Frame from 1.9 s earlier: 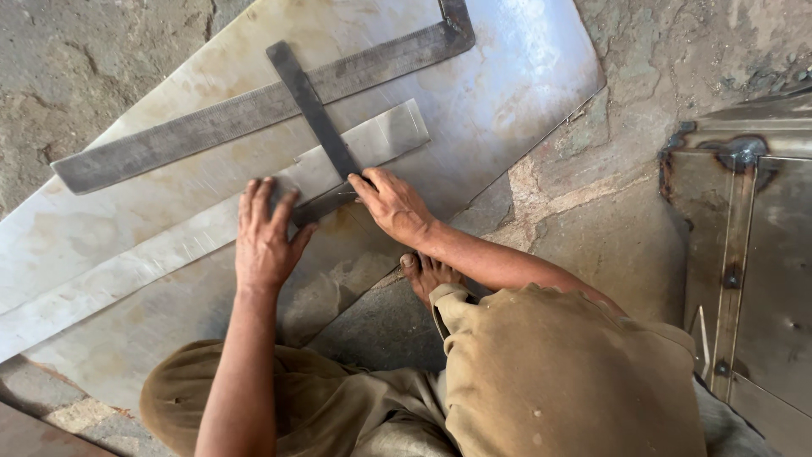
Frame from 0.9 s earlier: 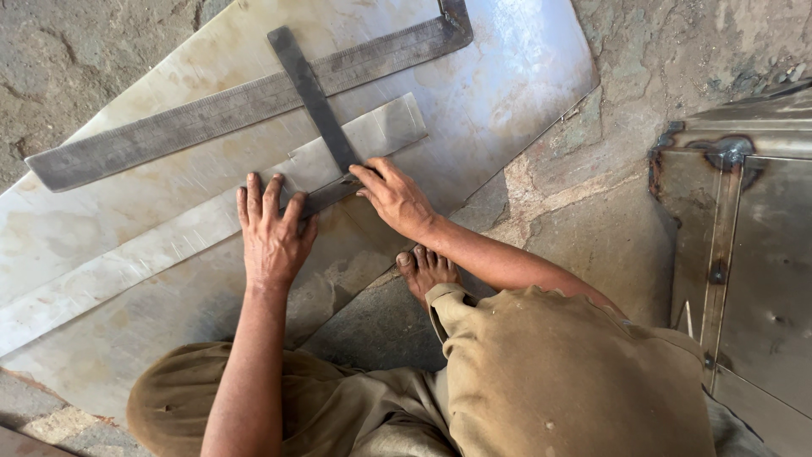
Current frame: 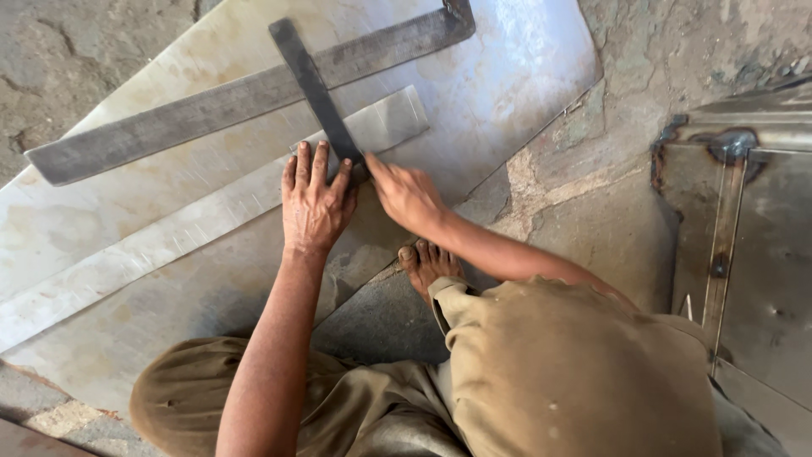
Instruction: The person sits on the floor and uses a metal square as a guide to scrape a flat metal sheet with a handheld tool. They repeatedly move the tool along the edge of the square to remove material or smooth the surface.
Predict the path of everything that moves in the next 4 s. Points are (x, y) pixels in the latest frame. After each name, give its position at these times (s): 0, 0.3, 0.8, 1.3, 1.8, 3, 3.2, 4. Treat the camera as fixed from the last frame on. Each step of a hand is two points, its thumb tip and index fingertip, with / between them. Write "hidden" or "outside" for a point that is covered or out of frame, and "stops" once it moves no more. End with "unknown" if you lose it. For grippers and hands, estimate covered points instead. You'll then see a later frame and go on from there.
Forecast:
small dark try square: (325, 110) (324, 107) (293, 122) (296, 121) (296, 121) (298, 122) (355, 120) (334, 132)
long shiny metal strip: (178, 232) (178, 232) (178, 232) (178, 232) (178, 232) (172, 235) (224, 223) (245, 224)
small brass scribing tool: (373, 169) (379, 167) (328, 198) (334, 191) hidden hidden (387, 186) (367, 195)
left hand: (353, 188)/(347, 159) (320, 207)/(289, 162) (291, 223)/(273, 202) (295, 217)/(279, 203) (297, 218)/(278, 200) (247, 225)/(219, 183) (293, 219)/(271, 178) (334, 227)/(317, 198)
right hand: (377, 179)/(369, 153) (383, 181)/(379, 153) (337, 196)/(327, 175) (340, 195)/(330, 175) (339, 193)/(334, 169) (342, 184)/(326, 172) (391, 194)/(382, 175) (374, 202)/(366, 181)

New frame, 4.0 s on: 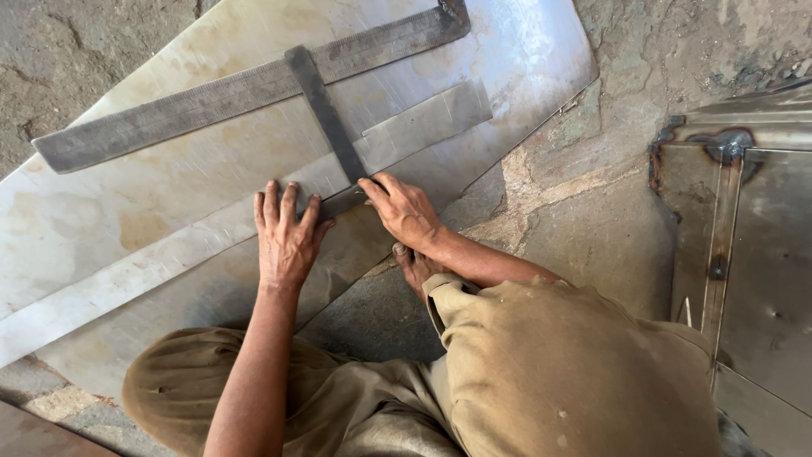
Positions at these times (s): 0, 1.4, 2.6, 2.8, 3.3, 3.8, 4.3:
small brass scribing tool: (364, 192) (390, 167) (356, 193) (351, 195) (358, 188) (378, 172) (354, 152)
left hand: (331, 223)/(315, 194) (354, 211)/(345, 174) (316, 227)/(301, 199) (313, 230)/(303, 207) (315, 228)/(308, 204) (334, 220)/(325, 182) (334, 213)/(328, 178)
right hand: (370, 199)/(362, 178) (392, 178)/(394, 163) (362, 201)/(362, 177) (359, 207)/(357, 181) (364, 202)/(360, 179) (380, 187)/(380, 170) (363, 170)/(357, 146)

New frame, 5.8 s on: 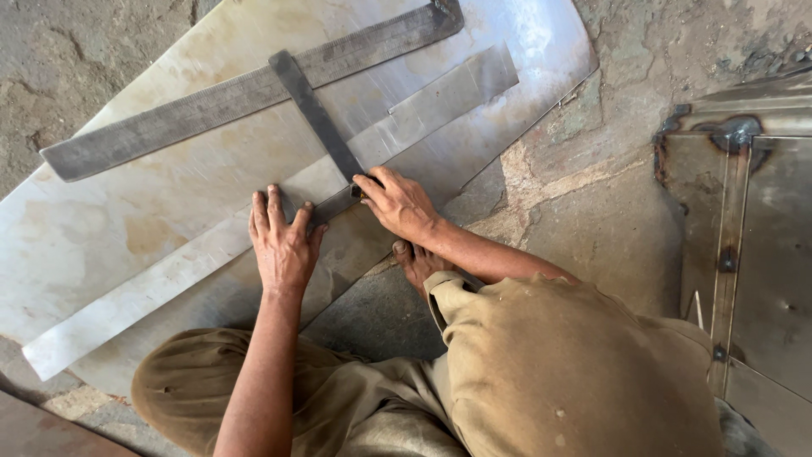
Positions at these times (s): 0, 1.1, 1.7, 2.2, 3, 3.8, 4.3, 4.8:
small dark try square: (326, 129) (326, 125) (328, 129) (314, 135) (317, 134) (320, 133) (303, 146) (308, 139)
small brass scribing tool: (359, 192) (365, 155) (382, 182) (352, 193) (363, 188) (373, 192) (342, 200) (346, 196)
left hand: (324, 229)/(308, 204) (355, 205)/(351, 170) (338, 216)/(323, 180) (321, 226)/(306, 210) (332, 219)/(321, 190) (333, 209)/(335, 180) (308, 238)/(296, 218) (311, 231)/(298, 216)
right hand: (367, 201)/(358, 177) (368, 165)/(361, 133) (386, 194)/(383, 168) (363, 205)/(356, 180) (364, 200)/(361, 174) (385, 204)/(379, 184) (352, 206)/(345, 191) (356, 205)/(349, 185)

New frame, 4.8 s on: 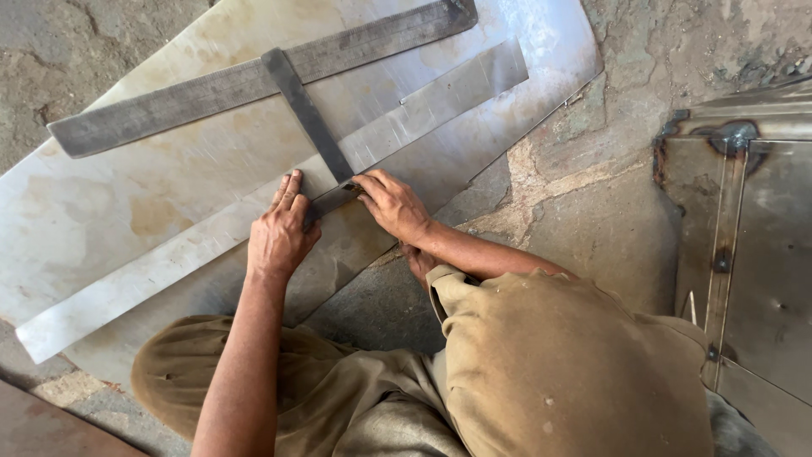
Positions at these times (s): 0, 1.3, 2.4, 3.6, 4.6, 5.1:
small dark try square: (316, 129) (321, 129) (289, 143) (296, 142) (296, 138) (294, 135)
small brass scribing tool: (351, 188) (367, 187) (337, 211) (344, 206) (359, 178) (329, 160)
left hand: (314, 222)/(303, 206) (327, 205)/(341, 176) (312, 223)/(296, 209) (313, 219)/(300, 204) (313, 219)/(318, 180) (316, 214)/(318, 179)
right hand: (360, 198)/(355, 177) (382, 195)/(374, 179) (359, 206)/(330, 187) (356, 211)/(334, 185) (353, 195)/(353, 166) (333, 165)/(327, 145)

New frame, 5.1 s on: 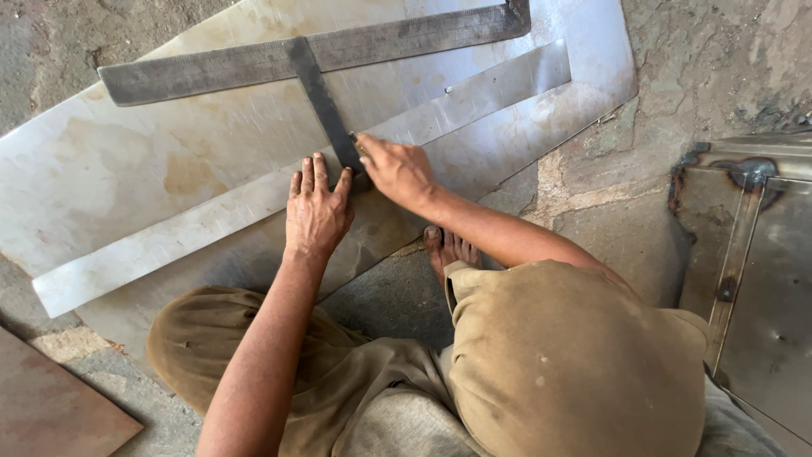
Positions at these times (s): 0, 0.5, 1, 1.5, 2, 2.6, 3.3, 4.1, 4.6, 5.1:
small dark try square: (330, 118) (331, 119) (327, 121) (412, 116) (365, 116) (366, 114) (368, 113) (370, 111) (360, 116) (357, 116)
long shiny metal strip: (311, 174) (311, 174) (311, 174) (367, 155) stops
small brass scribing tool: (360, 147) (360, 148) (367, 184) (432, 176) (388, 184) (392, 180) (426, 152) (412, 173) (384, 182) (384, 182)
left hand: (339, 199)/(347, 165) (339, 202)/(345, 166) (314, 203)/(300, 161) (338, 183)/(329, 156) (359, 204)/(350, 179) (364, 203)/(355, 180) (385, 199)/(382, 159) (364, 202)/(349, 161) (338, 210)/(325, 194) (338, 212)/(327, 198)
right hand: (364, 153)/(360, 132) (365, 161)/(360, 139) (380, 194)/(373, 172) (438, 181)/(432, 164) (401, 181)/(387, 166) (396, 186)/(394, 164) (425, 161)/(427, 148) (417, 183)/(418, 158) (389, 189)/(388, 168) (389, 190)/(387, 170)

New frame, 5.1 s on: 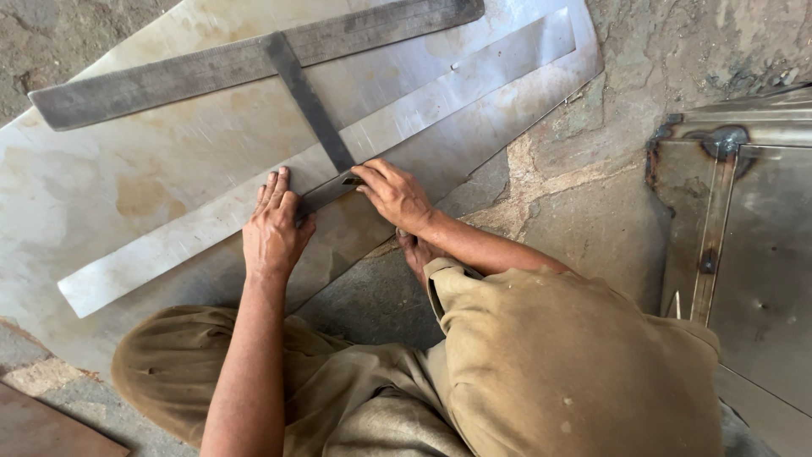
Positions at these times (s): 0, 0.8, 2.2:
small brass scribing tool: (354, 182) (385, 147) (337, 189)
left hand: (310, 217)/(297, 203) (341, 204)/(331, 159) (293, 227)/(276, 205)
right hand: (360, 190)/(355, 169) (388, 156)/(387, 140) (343, 195)/(339, 175)

